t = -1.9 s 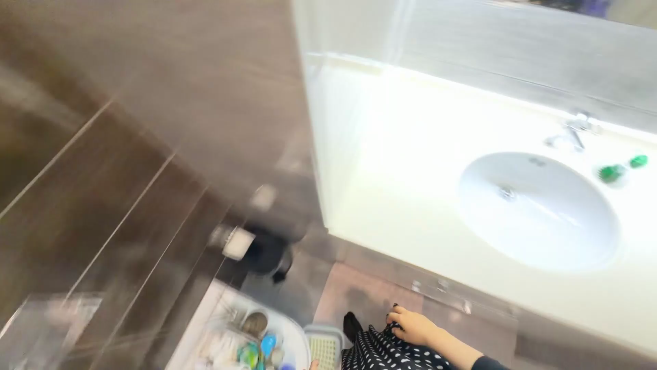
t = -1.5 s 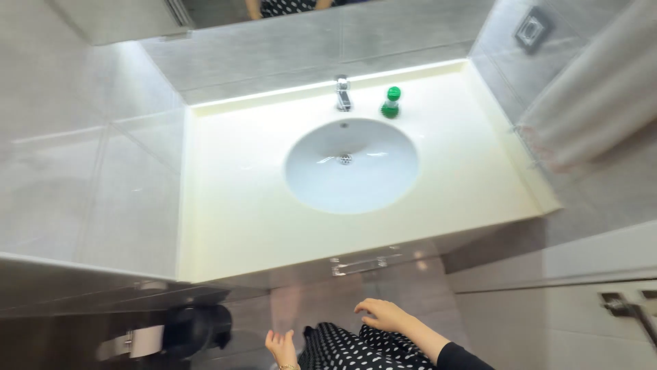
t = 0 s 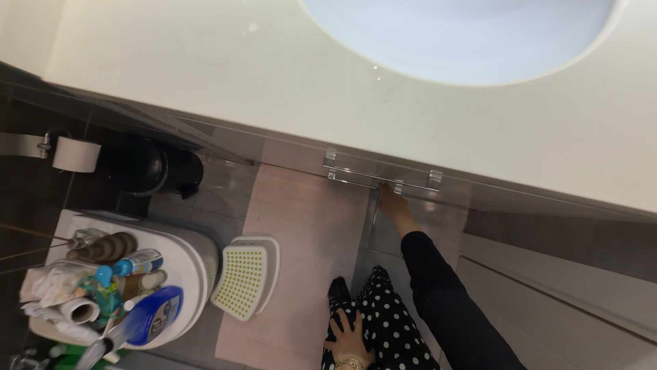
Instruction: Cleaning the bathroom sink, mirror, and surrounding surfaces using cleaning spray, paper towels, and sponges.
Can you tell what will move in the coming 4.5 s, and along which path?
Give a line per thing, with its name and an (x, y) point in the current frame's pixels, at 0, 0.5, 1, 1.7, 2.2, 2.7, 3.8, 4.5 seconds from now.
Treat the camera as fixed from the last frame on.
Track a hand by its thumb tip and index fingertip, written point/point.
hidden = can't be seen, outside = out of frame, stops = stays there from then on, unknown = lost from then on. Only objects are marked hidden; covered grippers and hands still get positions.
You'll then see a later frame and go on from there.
vanity drawer: (364, 184) (361, 188) (331, 221) (314, 232) (319, 219) stops
yellow cleaning cloth: hidden hidden hidden (293, 146) (293, 146) (293, 146) (276, 147) (267, 226)
black pouch: hidden hidden (293, 161) (265, 187) (248, 189) stops
left hand: (375, 360)/(358, 310) (374, 343)/(353, 295) (324, 260)/(302, 242) (288, 242)/(281, 242) (273, 227)/(268, 230) (269, 226)/(267, 230) (269, 227)/(268, 231) (275, 216)/(269, 215)
right hand: (380, 203)/(381, 182) (380, 217)/(382, 201) (349, 227)/(351, 228) (282, 164)/(276, 160) (289, 148)/(280, 140) (274, 152)/(270, 149) (265, 142)/(270, 141) (244, 226)/(248, 222)

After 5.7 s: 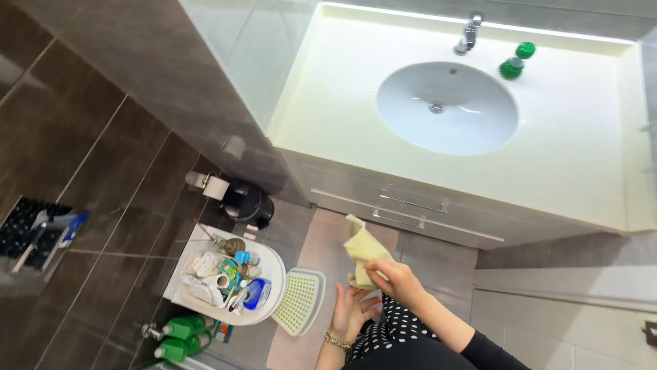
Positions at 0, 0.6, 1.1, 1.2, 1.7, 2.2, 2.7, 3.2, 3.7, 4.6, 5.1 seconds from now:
yellow cleaning cloth: (365, 253) (377, 235) (429, 249) (423, 261) (395, 274) (332, 329) (268, 335) (223, 318) (216, 316) (306, 293) (405, 232)
paper towel roll: (217, 281) (217, 281) (217, 281) (217, 281) (217, 281) (217, 281) (217, 281) (232, 283) (187, 269) (283, 242) (426, 181)
left hand: (343, 285)/(365, 279) (366, 238)/(369, 233) (417, 242)/(417, 234) (404, 247)/(405, 239) (383, 302)/(382, 304) (339, 338)/(322, 331) (242, 353)/(241, 346) (211, 319)/(204, 326) (182, 331)/(192, 329) (281, 267)/(288, 248) (415, 198)/(410, 182)
right hand: (371, 275)/(369, 268) (436, 256)/(444, 254) (457, 242)/(447, 202) (452, 249)/(438, 233) (398, 249)/(391, 250) (343, 341)/(320, 347) (255, 287)/(251, 287) (251, 278)/(244, 280) (192, 252)/(181, 240) (293, 214)/(292, 212) (488, 136)/(479, 140)

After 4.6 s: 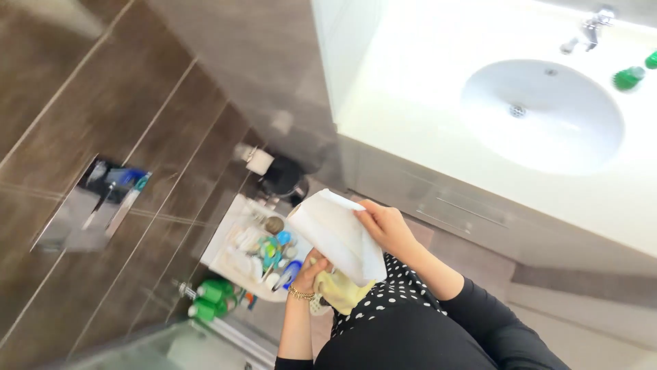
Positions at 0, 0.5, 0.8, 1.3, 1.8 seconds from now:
yellow cleaning cloth: (343, 292) (479, 252) (524, 235) (524, 238) (453, 251)
paper towel roll: (334, 236) (541, 201) (619, 188) (597, 209) (418, 206)
paper towel sheet: hidden hidden hidden outside (595, 177)
left hand: (326, 261)/(334, 243) (491, 223)/(483, 202) (539, 208)/(537, 196) (556, 216)/(537, 198) (426, 223)/(419, 210)
right hand: (357, 214)/(355, 210) (609, 172)/(594, 175) outside outside (629, 153)/(626, 148)

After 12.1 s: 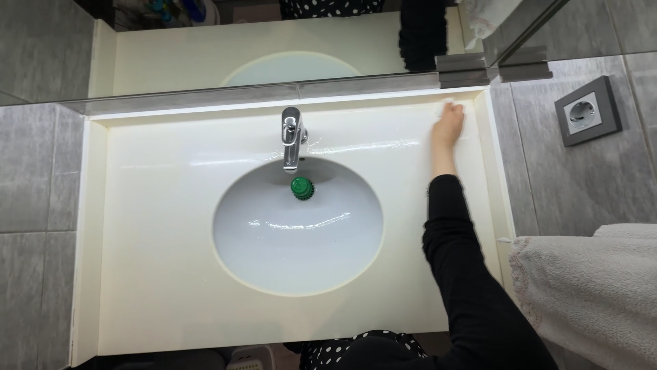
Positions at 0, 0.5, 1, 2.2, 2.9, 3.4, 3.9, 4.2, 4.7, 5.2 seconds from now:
paper towel roll: hidden hidden (239, 346) outside outside outside outside outside outside outside
paper towel sheet: (451, 104) (321, 131) hidden (405, 194) (276, 277) (224, 171) (250, 197) (127, 312) outside (113, 348)
right hand: (445, 109)/(446, 105) (329, 136)/(324, 126) (340, 150)/(339, 141) (413, 188)/(405, 182) (279, 271)/(281, 265) (223, 171)/(224, 180) (251, 202)/(250, 197) (122, 314)/(117, 302) outside (114, 351)/(117, 348)

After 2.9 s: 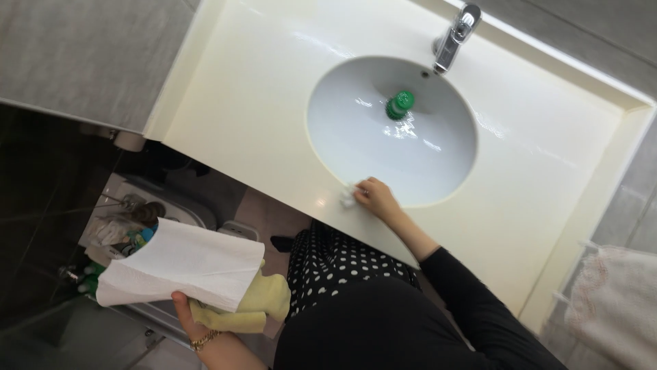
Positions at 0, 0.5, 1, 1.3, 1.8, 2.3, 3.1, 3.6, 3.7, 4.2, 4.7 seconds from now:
yellow cleaning cloth: (251, 305) (200, 318) (164, 345) (145, 360) outside (151, 357) (86, 331) (104, 338) (100, 349) outside (78, 351)
paper towel roll: (182, 269) (104, 301) (72, 331) (56, 346) outside (107, 338) (17, 314) (22, 315) (31, 315) (15, 328) (15, 328)
paper towel sheet: (349, 195) (339, 79) (353, 114) (233, 158) (103, 198) (161, 195) hidden hidden hidden hidden hidden
left hand: (173, 295)/(186, 268) (99, 349)/(126, 318) unknown
right hand: (356, 191)/(358, 187) (338, 79)/(334, 88) (352, 119)/(352, 115) (231, 157)/(225, 146) (105, 196)/(104, 193) (161, 198)/(163, 196) (99, 240)/(113, 247) (51, 309)/(67, 291) (59, 312)/(68, 290) (70, 306)/(46, 290) (101, 283)/(92, 260)

